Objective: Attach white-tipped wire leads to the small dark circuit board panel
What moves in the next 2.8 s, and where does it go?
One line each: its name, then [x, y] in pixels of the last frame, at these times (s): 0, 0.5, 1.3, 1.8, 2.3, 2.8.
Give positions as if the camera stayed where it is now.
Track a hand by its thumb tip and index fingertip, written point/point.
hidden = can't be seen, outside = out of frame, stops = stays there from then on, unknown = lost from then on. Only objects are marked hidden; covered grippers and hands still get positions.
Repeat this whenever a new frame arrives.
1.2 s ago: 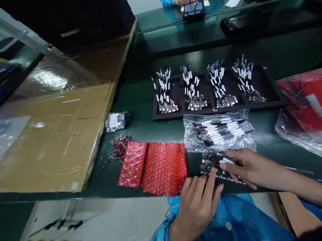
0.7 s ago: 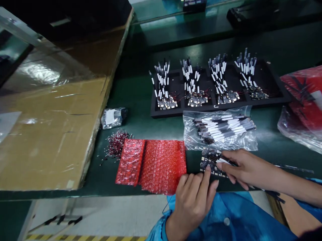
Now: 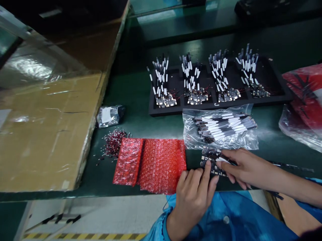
bunch of white-tipped black wire leads: [225, 159] [225, 159] [242, 158] [240, 167] [240, 162] [240, 163]
left hand: [216, 179]/[215, 166] [216, 179]/[215, 165] [216, 178]/[213, 161] [215, 177]/[211, 161] stops
right hand: [216, 166]/[224, 172] [216, 166]/[224, 172] [234, 165]/[243, 176] [234, 176]/[241, 180] [229, 171]/[241, 179] [229, 171]/[241, 178]

